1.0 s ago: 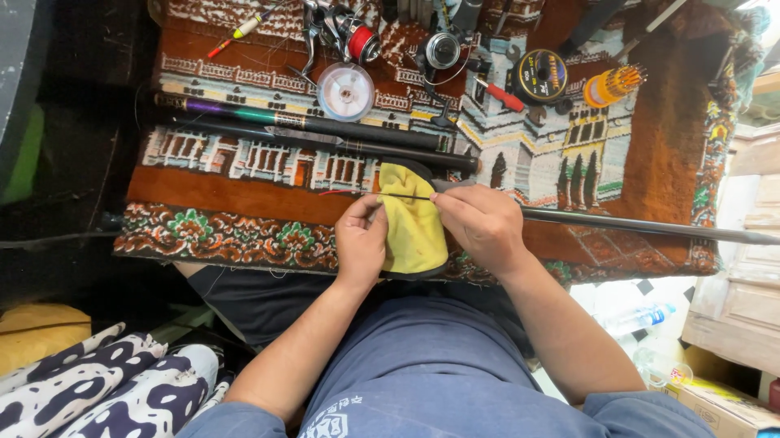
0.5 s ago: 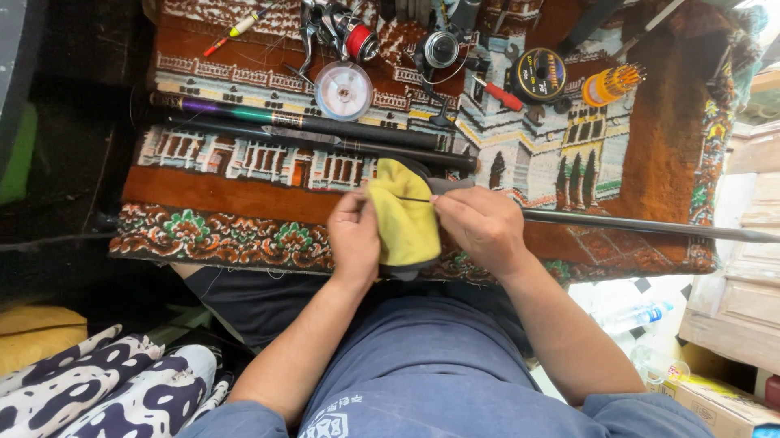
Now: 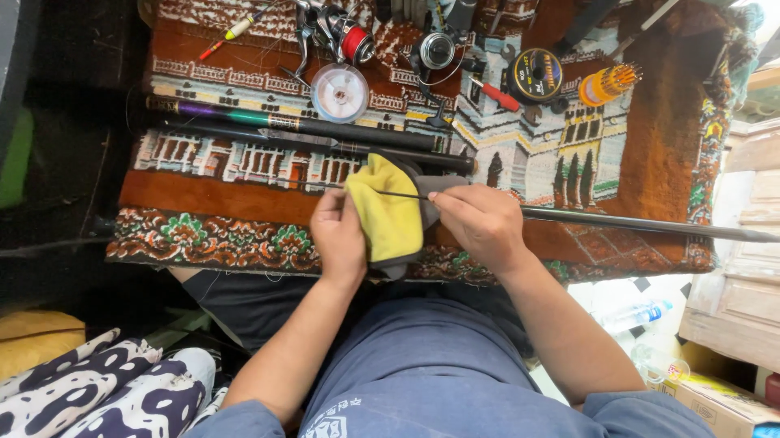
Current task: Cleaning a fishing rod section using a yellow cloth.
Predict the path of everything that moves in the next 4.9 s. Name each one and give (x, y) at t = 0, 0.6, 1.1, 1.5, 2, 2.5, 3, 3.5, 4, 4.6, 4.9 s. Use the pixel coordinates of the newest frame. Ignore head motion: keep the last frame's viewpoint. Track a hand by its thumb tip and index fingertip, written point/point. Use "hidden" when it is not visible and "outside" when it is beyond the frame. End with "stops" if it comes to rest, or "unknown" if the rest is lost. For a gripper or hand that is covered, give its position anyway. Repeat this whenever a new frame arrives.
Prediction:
yellow cloth: (389, 213) (404, 219) (409, 223) (411, 226) (409, 222) (409, 223) (412, 225) (405, 222) (398, 219) (410, 225) (411, 226)
left hand: (354, 191)/(360, 193) (378, 202)/(383, 200) (391, 206)/(389, 198) (402, 208)/(400, 199) (392, 204)/(391, 199) (396, 206)/(397, 202) (406, 205)/(403, 199) (382, 202)/(380, 196) (371, 199)/(370, 196) (398, 207)/(394, 203) (400, 206)/(395, 200)
right hand: (441, 201)/(434, 200) (427, 207)/(419, 208) (427, 208)/(416, 206) (424, 211)/(415, 210) (430, 209)/(421, 208) (426, 208)/(416, 210) (425, 210)/(415, 212) (435, 209)/(424, 209) (442, 206)/(432, 204) (430, 212)/(419, 212) (429, 210)/(418, 211)

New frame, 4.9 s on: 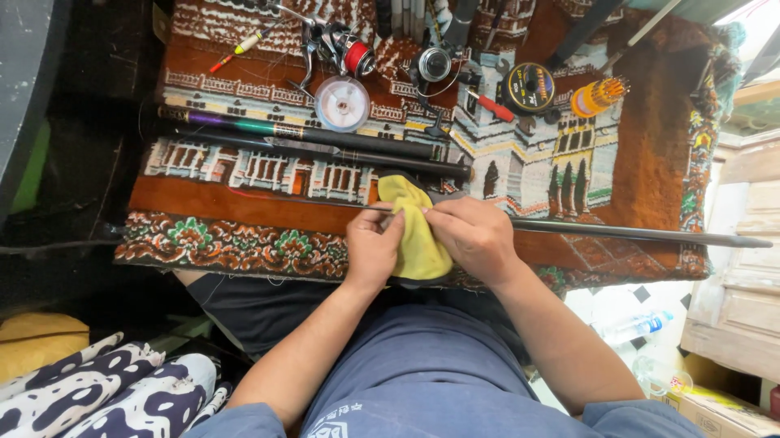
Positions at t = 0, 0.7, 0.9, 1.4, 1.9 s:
yellow cloth: (414, 231) (412, 225) (413, 225) (403, 223) (392, 212)
black fishing rod section with thin tip: (530, 225) (536, 222) (539, 223) (537, 221) (537, 196)
left hand: (403, 212)/(398, 206) (393, 206)/(391, 202) (397, 207)/(394, 199) (377, 199)/(379, 193) (360, 183)/(361, 178)
right hand: (431, 215)/(421, 216) (433, 210)/(422, 208) (435, 211)/(426, 210) (429, 206)/(421, 206) (414, 193)/(406, 185)

